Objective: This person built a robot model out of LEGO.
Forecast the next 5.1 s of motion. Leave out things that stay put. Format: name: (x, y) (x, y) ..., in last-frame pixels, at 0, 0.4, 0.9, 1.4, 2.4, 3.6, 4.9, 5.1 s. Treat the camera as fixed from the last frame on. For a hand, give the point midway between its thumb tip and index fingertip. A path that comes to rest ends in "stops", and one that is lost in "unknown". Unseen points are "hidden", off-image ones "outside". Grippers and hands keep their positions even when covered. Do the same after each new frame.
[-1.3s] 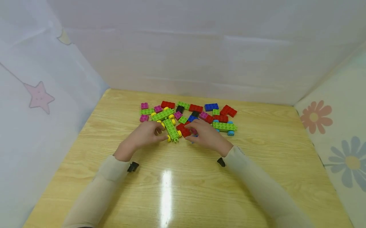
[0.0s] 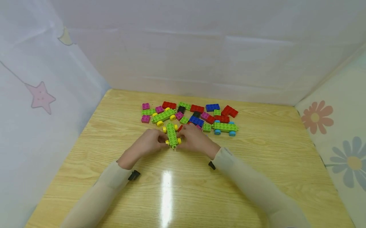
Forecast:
green LEGO chassis with yellow wheels: (172, 135) (173, 140) (174, 147) (173, 150) stops
red rectangular LEGO brick: (180, 129) (183, 132) (189, 135) stops
left hand: (164, 144) (165, 148) (164, 153) (162, 157) stops
right hand: (172, 144) (173, 148) (173, 156) (172, 160) (173, 160) (177, 157) (193, 130) (193, 128)

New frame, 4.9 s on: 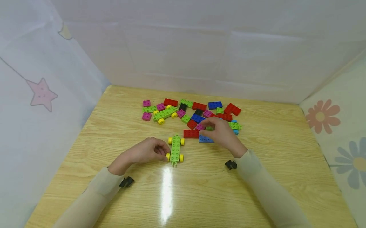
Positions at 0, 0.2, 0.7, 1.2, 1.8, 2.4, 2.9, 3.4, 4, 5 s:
pink square LEGO brick: (200, 127) (200, 127) (200, 127) (201, 126) (201, 124) (193, 127) (185, 133) (179, 137) (177, 139) (176, 139)
left hand: (163, 157) (163, 157) (163, 157) (163, 157) (163, 157) (163, 156) (163, 156) (163, 154) (163, 154) (169, 139)
right hand: (195, 128) (195, 127) (195, 127) (196, 129) (195, 126) (187, 129) (179, 134) (173, 138) (172, 141) (171, 141)

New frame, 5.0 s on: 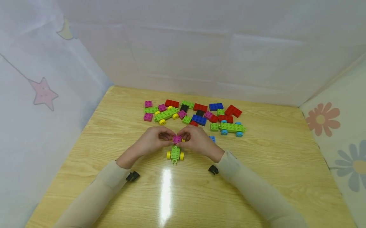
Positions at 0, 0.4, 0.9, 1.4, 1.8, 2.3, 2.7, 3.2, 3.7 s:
right hand: (172, 141) (172, 142) (172, 142) (172, 142) (172, 143) (171, 140) (173, 130) (181, 105) (185, 102)

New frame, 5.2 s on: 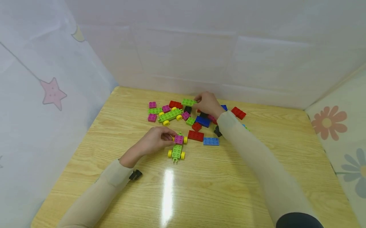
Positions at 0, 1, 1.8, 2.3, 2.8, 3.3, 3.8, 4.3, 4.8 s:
green rectangular LEGO brick: (189, 103) (178, 131) (176, 137) (177, 139) (178, 140) stops
left hand: (171, 140) (164, 131) (166, 141) (170, 141) stops
right hand: (188, 104) (178, 130) (176, 135) (173, 138) (171, 140) (171, 140) (172, 141) (174, 143) (174, 145)

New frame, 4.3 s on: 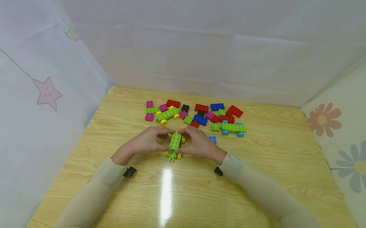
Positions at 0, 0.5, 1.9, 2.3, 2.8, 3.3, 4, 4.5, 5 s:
right hand: (172, 143) (172, 144) (173, 139) (180, 133) (190, 125) (189, 126) (189, 124) (192, 124) (193, 126)

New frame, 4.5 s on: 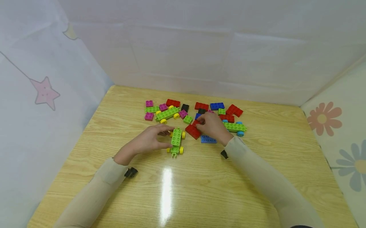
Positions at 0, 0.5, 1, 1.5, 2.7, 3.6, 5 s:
red square LEGO brick: (196, 124) (197, 124) (197, 121) (189, 123) (179, 128) stops
left hand: (169, 137) (169, 137) (169, 137) (169, 137) (169, 134) (170, 129) (170, 131)
right hand: (192, 124) (193, 126) (192, 122) (185, 123) (175, 130) (173, 132) (174, 133)

